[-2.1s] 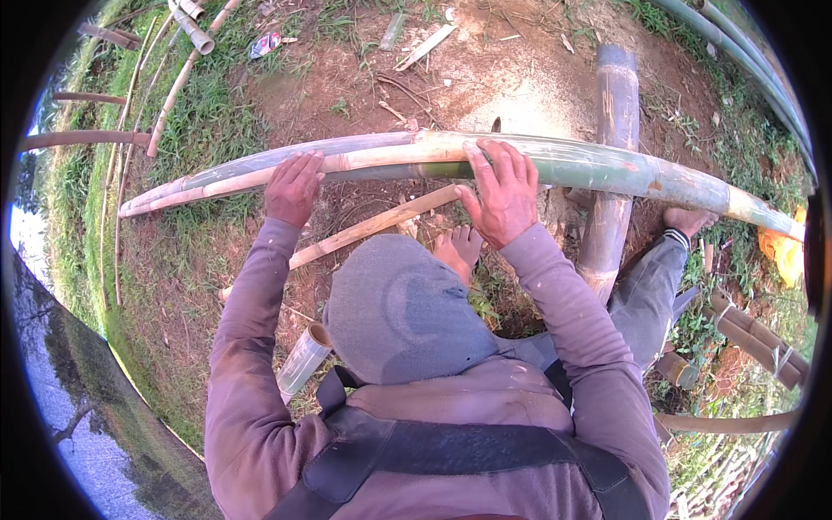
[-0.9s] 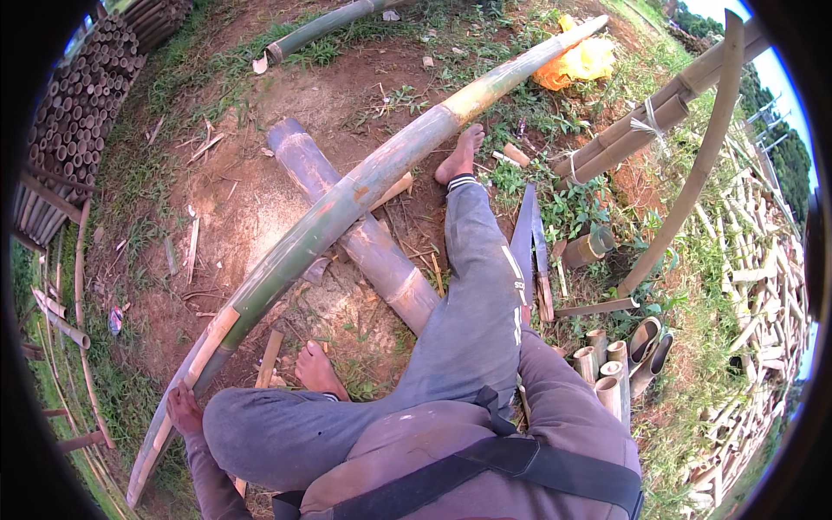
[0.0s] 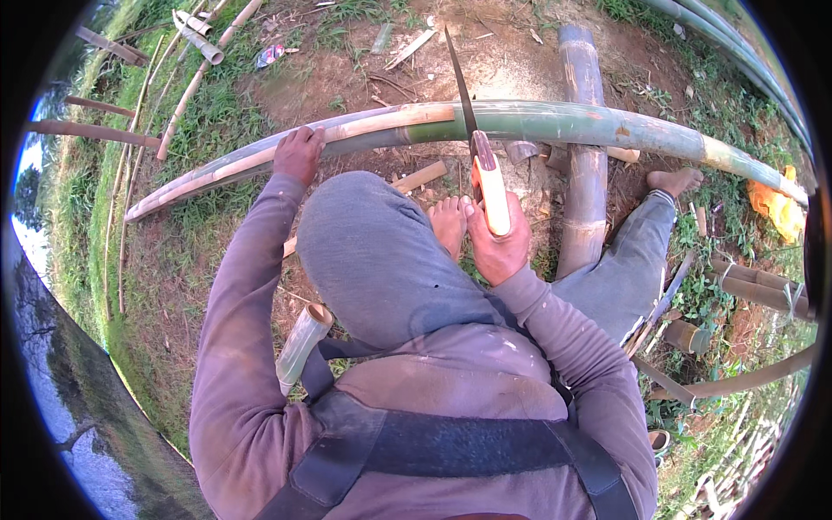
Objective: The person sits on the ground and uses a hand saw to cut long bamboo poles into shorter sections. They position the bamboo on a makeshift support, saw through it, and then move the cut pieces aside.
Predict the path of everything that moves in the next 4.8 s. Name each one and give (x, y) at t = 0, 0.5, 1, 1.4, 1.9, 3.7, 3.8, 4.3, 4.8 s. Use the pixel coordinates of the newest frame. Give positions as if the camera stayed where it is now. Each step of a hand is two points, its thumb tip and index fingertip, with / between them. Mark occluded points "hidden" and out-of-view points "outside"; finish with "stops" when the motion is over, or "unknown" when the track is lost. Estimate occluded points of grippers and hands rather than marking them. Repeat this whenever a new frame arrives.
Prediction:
hand saw with orange handle: (477, 140) (458, 146) (456, 155) (499, 138) (639, 189) (579, 168) (596, 166) (665, 201) (649, 219)
long thin bamboo strip: (279, 152) (280, 151) (281, 153) (289, 170) (286, 197) stops
long green bamboo pole: (501, 121) (493, 121) (486, 122) (481, 121) (501, 114) (556, 126) (557, 121) (573, 118) (598, 121)
left hand: (321, 147)/(321, 129) (321, 146)/(321, 129) (319, 145)/(321, 129) (324, 173)/(322, 154) (279, 145)/(304, 137) (439, 156)/(437, 109) (439, 153)/(438, 106) (429, 151)/(433, 113) (424, 147)/(433, 113)
right hand: (470, 207)/(480, 200) (448, 211)/(457, 206) (448, 218)/(457, 213) (494, 205)/(502, 206) (604, 243)/(609, 248) (584, 234)/(609, 213) (599, 234)/(618, 217) (652, 250)/(671, 246) (640, 262)/(658, 248)

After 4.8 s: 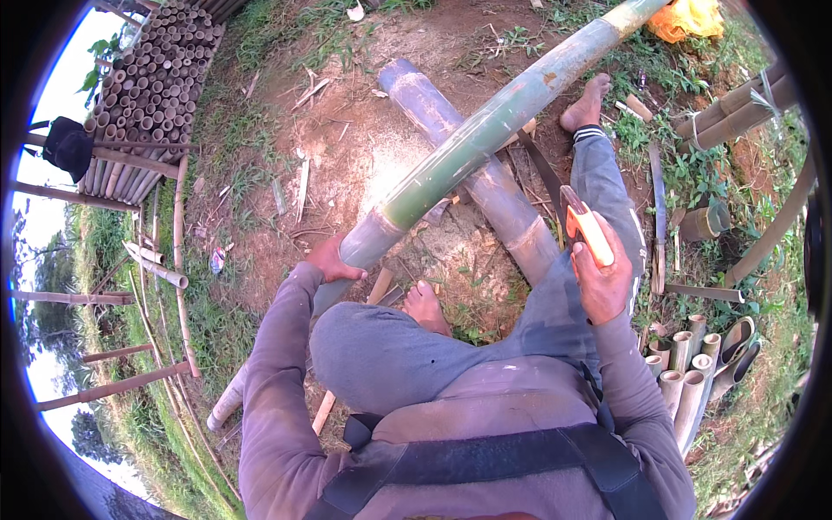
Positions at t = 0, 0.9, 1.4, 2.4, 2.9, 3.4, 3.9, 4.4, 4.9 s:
hand saw with orange handle: (564, 198) (524, 206) (462, 228) (450, 209) (442, 197) (448, 207) (428, 184) (431, 189) (454, 224)
long green bamboo pole: (449, 162) (445, 165) (448, 164) (449, 164) (446, 167) (431, 183) (430, 182) (431, 182) (422, 186)
left hand: (360, 277)/(351, 239) (395, 193)/(373, 171) (420, 177)/(403, 176) (423, 177)/(406, 176) (412, 189)/(384, 166) (361, 276)/(334, 235) stops
right hand: (581, 247)/(594, 215) (558, 279)/(572, 242) (495, 283)/(503, 250) (487, 262)/(489, 233) (479, 240)/(484, 211) (493, 248)/(496, 221) (475, 213)/(473, 191) (484, 231)/(482, 208) (504, 262)/(503, 237)

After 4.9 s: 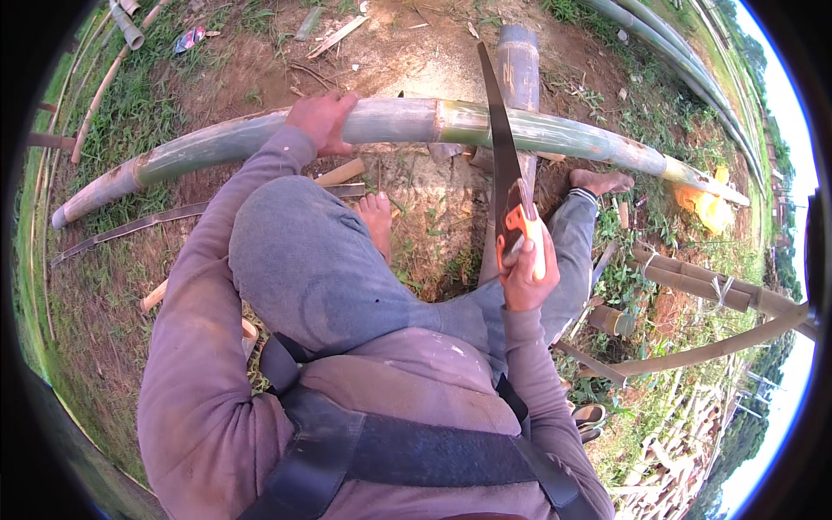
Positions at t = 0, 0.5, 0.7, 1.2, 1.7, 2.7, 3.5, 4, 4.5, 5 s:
hand saw with orange handle: (508, 175) (515, 226) (513, 120) (514, 122) (512, 152) (508, 110) (507, 121) (507, 102) (507, 116) (508, 157)
left hand: (345, 148)/(354, 96) (349, 147)/(359, 97) (354, 143)/(364, 94) (353, 145)/(363, 95) (351, 146)/(361, 96) (310, 145)/(314, 87) (310, 147)/(311, 101) (312, 146)/(315, 96) stops
right hand: (531, 236)/(533, 217) (534, 283)/(535, 260) (532, 160)/(535, 147) (530, 177)/(536, 162) (531, 218)/(542, 200) (518, 158)/(525, 155) (525, 174)/(529, 177) (520, 139)/(524, 141) (520, 175)/(519, 180) (518, 227)/(523, 228)

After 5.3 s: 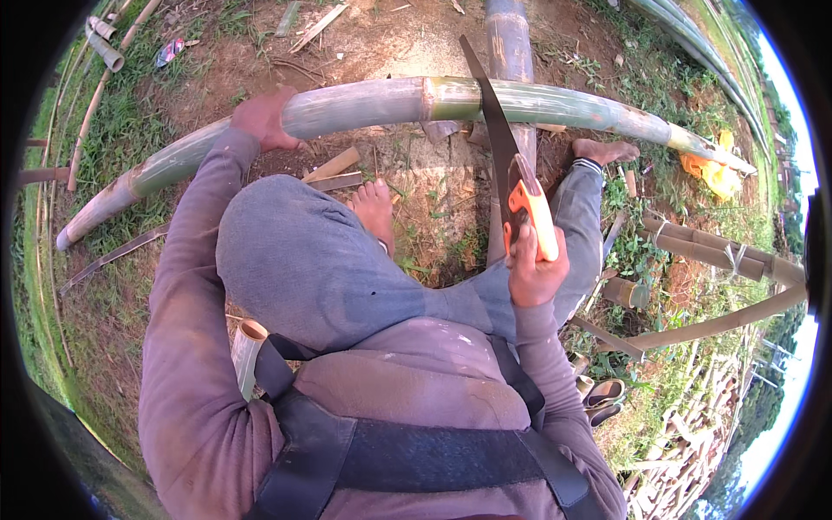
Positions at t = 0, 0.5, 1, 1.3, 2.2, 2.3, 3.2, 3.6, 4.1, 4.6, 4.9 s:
hand saw with orange handle: (506, 153) (495, 97) (492, 78) (515, 196) (495, 105) (509, 174) (491, 89) (512, 218) (523, 216) (513, 188) (493, 96)
right hand: (522, 222)/(525, 223) (523, 149)/(525, 154) (511, 112)/(515, 116) (533, 257)/(535, 257) (518, 158)/(521, 161) (532, 241)/(534, 241) (502, 145)/(508, 149) (525, 275)/(528, 276) (541, 284)/(541, 284) (535, 253)/(536, 254) (502, 146)/(508, 149)

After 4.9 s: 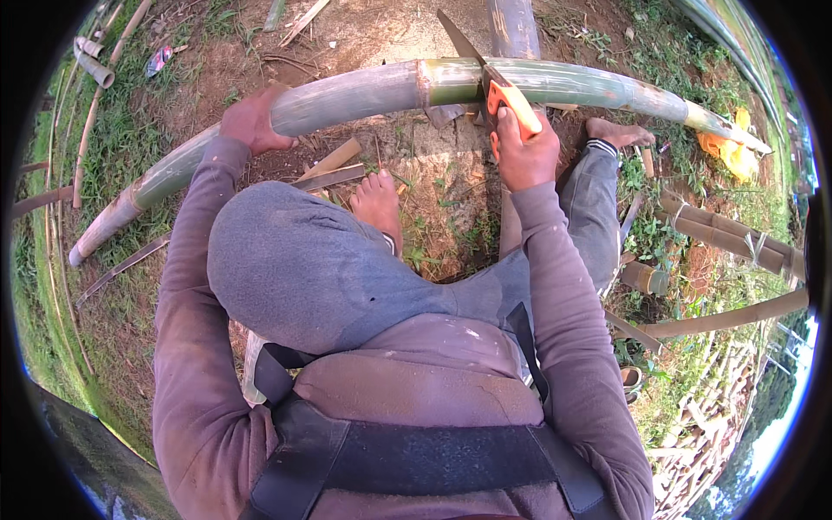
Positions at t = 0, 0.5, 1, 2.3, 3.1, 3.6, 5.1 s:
hand saw with orange handle: (486, 73) (492, 108) (510, 173) (520, 202) (487, 90) (461, 146) (414, 81)
long green bamboo pole: (482, 81) (482, 80) (491, 83) (483, 83) (491, 86) (628, 94) (628, 94)
short green-grey bamboo section: hidden hidden hidden hidden hidden (251, 152) (199, 357)
left hand: (287, 144)/(282, 90) (286, 146)/(282, 94) (284, 150)/(275, 97) (314, 132)/(314, 79) (317, 128)/(320, 75) (302, 156)/(301, 98) (171, 392)/(181, 387)
right hand: (501, 126)/(509, 128) (508, 171)/(514, 172) (512, 234)/(521, 231) (520, 256)/(543, 229) (485, 142)/(505, 122) (461, 209)/(488, 171) (266, 126)/(278, 136)

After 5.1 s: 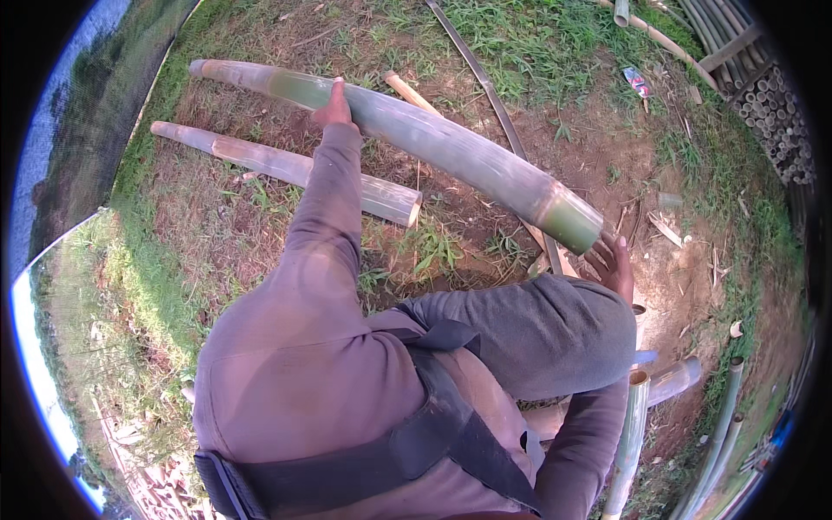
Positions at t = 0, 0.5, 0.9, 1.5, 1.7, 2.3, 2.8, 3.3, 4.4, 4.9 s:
hand saw with orange handle: (645, 357) (638, 351) (587, 366) (588, 378) (588, 376) (582, 370) stops
long thin bamboo strip: (489, 88) (489, 88) (489, 88) (489, 88) (489, 88) (489, 88) (489, 88) (489, 88) (489, 88) (518, 134)
long green bamboo pole: (624, 474) (624, 474) (624, 474) (624, 474) (630, 509) outside (662, 460) (639, 389) (626, 301) (620, 293)
short green-grey bamboo section: (383, 117) (361, 132) (354, 134) hidden hidden hidden hidden hidden hidden (340, 130)
left hand: (348, 74)/(341, 83) (474, 188)/(461, 160) (446, 170)/(444, 148) (607, 304)/(621, 290) (623, 363)/(644, 338) (618, 327)/(656, 309) (637, 210)/(631, 172) (590, 108)/(593, 115) (608, 130)/(602, 138) (522, 224)/(538, 215)
right hand: (627, 252)/(608, 247) (549, 383)/(552, 375) (529, 383)/(533, 381) (545, 368)/(549, 368) (548, 373)/(551, 372) (592, 449)/(586, 437) (674, 449)/(680, 413) (612, 498)/(620, 477) (586, 358)/(582, 354) (531, 358)/(538, 351)

